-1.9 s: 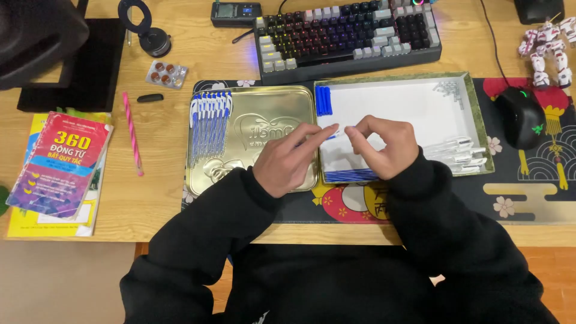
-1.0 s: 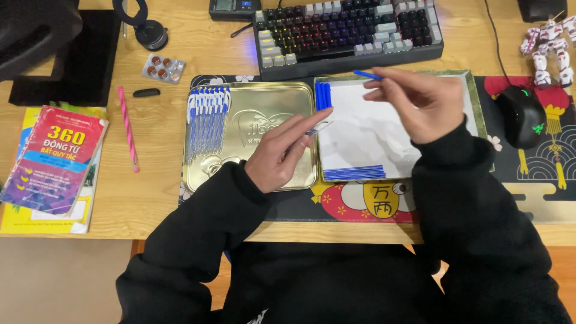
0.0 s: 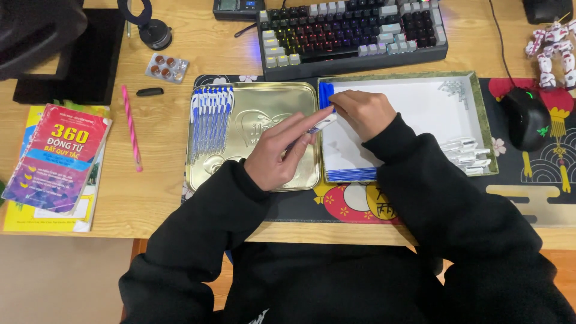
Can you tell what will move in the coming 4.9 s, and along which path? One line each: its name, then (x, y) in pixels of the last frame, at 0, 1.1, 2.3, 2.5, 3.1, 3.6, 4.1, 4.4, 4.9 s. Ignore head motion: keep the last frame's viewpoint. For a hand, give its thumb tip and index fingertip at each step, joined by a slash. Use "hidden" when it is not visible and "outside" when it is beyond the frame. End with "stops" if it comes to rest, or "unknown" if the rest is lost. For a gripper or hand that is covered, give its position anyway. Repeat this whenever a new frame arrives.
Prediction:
clear pen barrel with white clip: (317, 128) (317, 126) (317, 127) (318, 127) (302, 130) (318, 138) (310, 137) (305, 133) (305, 133)
blue ink refill: hidden hidden hidden hidden hidden (329, 142) (347, 131) (370, 119) (354, 163)
left hand: (308, 134)/(330, 108) (307, 133)/(331, 111) (308, 132)/(331, 111) (308, 132)/(331, 112) (305, 133)/(333, 124) (313, 142)/(326, 142) (306, 145)/(337, 130) (293, 141)/(322, 127) (302, 142)/(331, 126)
right hand: (337, 105)/(333, 101) (333, 109)/(334, 103) (337, 111)/(336, 101) (337, 111)/(336, 99) (345, 114)/(338, 107) (337, 144)/(329, 136) (369, 128)/(360, 126) (404, 121)/(395, 114) (357, 165)/(354, 160)

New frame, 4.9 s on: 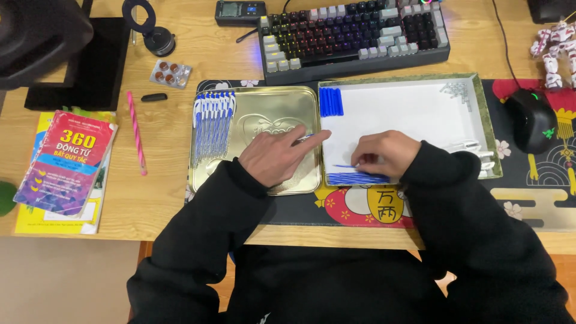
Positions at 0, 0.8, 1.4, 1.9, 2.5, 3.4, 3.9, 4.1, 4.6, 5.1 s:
clear pen barrel with white clip: (304, 138) (304, 139) (304, 140) (304, 140) (304, 140) (317, 144) (324, 147) (324, 147) (317, 143) (324, 149)
small metal spring: hidden hidden hidden hidden hidden hidden hidden (333, 150) (358, 132) (467, 83)
left hand: (302, 146)/(330, 130) (303, 148)/(329, 133) (302, 150)/(325, 133) (303, 152)/(326, 135) (304, 150)/(326, 135) (315, 153)/(343, 139) (323, 153)/(328, 148) (327, 153)/(326, 153) (317, 143)/(323, 144) (310, 137)/(324, 138)
right hand: (357, 169)/(354, 163) (390, 95)/(391, 74) (402, 82)/(412, 48) (402, 83)/(412, 47) (403, 83)/(411, 49) (356, 137)/(347, 122) (336, 157)/(325, 149) (337, 157)/(327, 148) (366, 132)/(357, 130) (467, 79)/(479, 85)

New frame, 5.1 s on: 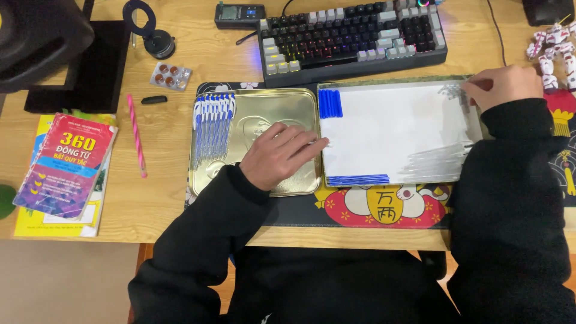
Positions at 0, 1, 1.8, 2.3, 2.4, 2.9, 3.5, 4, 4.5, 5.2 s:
clear pen barrel with white clip: (323, 151) (337, 164) (448, 151) (445, 151) (445, 151) hidden hidden hidden hidden hidden
small metal spring: (463, 85) (427, 100) (427, 100) (427, 100) (427, 100) (413, 105) (434, 94) stops
left hand: (308, 139)/(322, 139) (328, 165)/(346, 149) (323, 152)/(337, 134) (321, 153)/(336, 135) (321, 152)/(337, 137) (317, 153)/(336, 142) (313, 154)/(334, 141) (307, 152)/(323, 137) (295, 136)/(302, 121) (237, 116)/(233, 106)
right hand: (463, 81)/(475, 86) (343, 166)/(341, 164) (488, 167)/(476, 154) (492, 174)/(485, 161) (488, 165)/(482, 152) (410, 128)/(412, 116) (442, 110)/(445, 101) (414, 120)/(414, 105) (367, 123)/(369, 120) (347, 138)/(346, 139)

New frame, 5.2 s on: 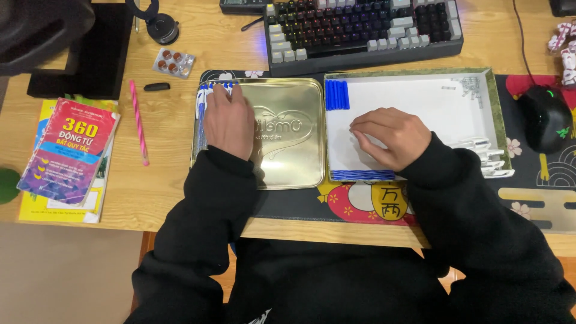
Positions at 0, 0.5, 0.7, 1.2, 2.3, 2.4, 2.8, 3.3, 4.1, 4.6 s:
clear pen barrel with white clip: (238, 102) (240, 97) (249, 100) (299, 124) (328, 126) (329, 126) (331, 126) (335, 135) (329, 131) (311, 116)
blue pen plunger: hidden (241, 85) (253, 91) (321, 105) (348, 109) (349, 108) (351, 108) (356, 128) (365, 122) (376, 76)
left hand: (241, 106)/(238, 96) (238, 108)/(232, 108) (246, 111)/(239, 111) (304, 123)/(303, 117) (322, 138)/(333, 116) (321, 138)/(334, 115) (320, 141)/(335, 114) (318, 138)/(342, 125) (315, 139)/(330, 124) (301, 124)/(317, 111)
right hand: (354, 132)/(353, 133) (354, 135)/(353, 135) (353, 136)/(353, 136) (339, 155)/(336, 152) (323, 170)/(321, 164) (323, 169)/(321, 163) (332, 164)/(326, 162) (362, 125)/(352, 127) (372, 127)/(364, 118) (385, 83)/(385, 70)

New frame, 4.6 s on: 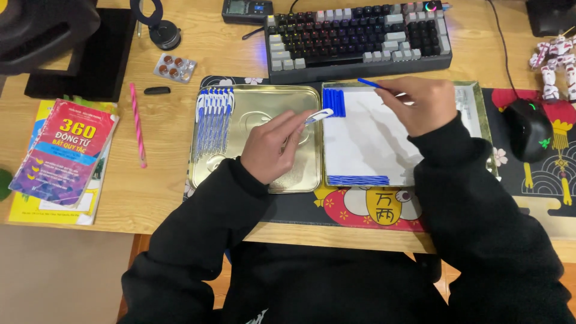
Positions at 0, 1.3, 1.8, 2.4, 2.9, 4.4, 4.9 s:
clear pen barrel with white clip: (311, 119) (315, 120) (316, 119) (315, 119) (315, 122) (325, 139) (308, 133)
blue pen plunger: (372, 85) (339, 102) stops
blue ink refill: hidden hidden hidden hidden hidden (342, 134) (370, 111)
left hand: (300, 127)/(316, 115) (304, 128)/(316, 117) (306, 129)/(317, 118) (306, 129)/(318, 118) (306, 130)/(318, 120) (318, 148)/(345, 136) (293, 134)/(327, 124)
right hand: (380, 91)/(380, 79) (341, 117)/(338, 102) (337, 113)/(337, 101) (336, 114)/(337, 104) (338, 119)/(342, 102) (357, 134)/(350, 131) (406, 114)/(400, 109)

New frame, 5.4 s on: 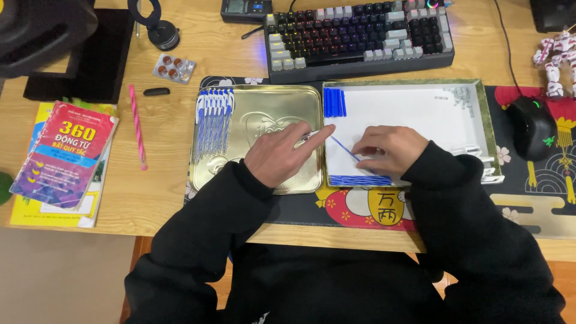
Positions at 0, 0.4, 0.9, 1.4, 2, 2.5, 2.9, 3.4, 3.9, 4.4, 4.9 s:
clear pen barrel with white clip: (310, 135) (310, 136) (311, 137) (314, 145) (328, 152) (321, 148) (332, 155) (344, 164) (358, 173) (483, 159) (459, 163)
blue ink refill: (351, 154) (351, 173) (356, 178) (361, 169) (361, 169) (361, 169) (361, 169) (361, 169) (361, 169) (361, 169) (371, 171)
small metal spring: hidden hidden hidden hidden (341, 157) (366, 133) (467, 89) hidden hidden hidden hidden
left hand: (308, 141)/(330, 127) (310, 143)/(331, 128) (313, 144)/(334, 129) (317, 154)/(341, 139) (328, 155)/(337, 151) (321, 146)/(335, 145) (313, 142)/(336, 138) (308, 145)/(340, 141) (351, 193)/(365, 157) (350, 190)/(351, 167) (348, 188)/(347, 184)
right hand: (356, 162)/(356, 152) (361, 173)/(359, 169) (352, 183)/(347, 179) (348, 159)/(340, 152) (344, 163)/(334, 156) (376, 133)/(370, 128) (470, 90)/(477, 91) (437, 106)/(438, 96) (369, 176)/(361, 170) (507, 161)/(496, 152) (500, 177)/(489, 168)

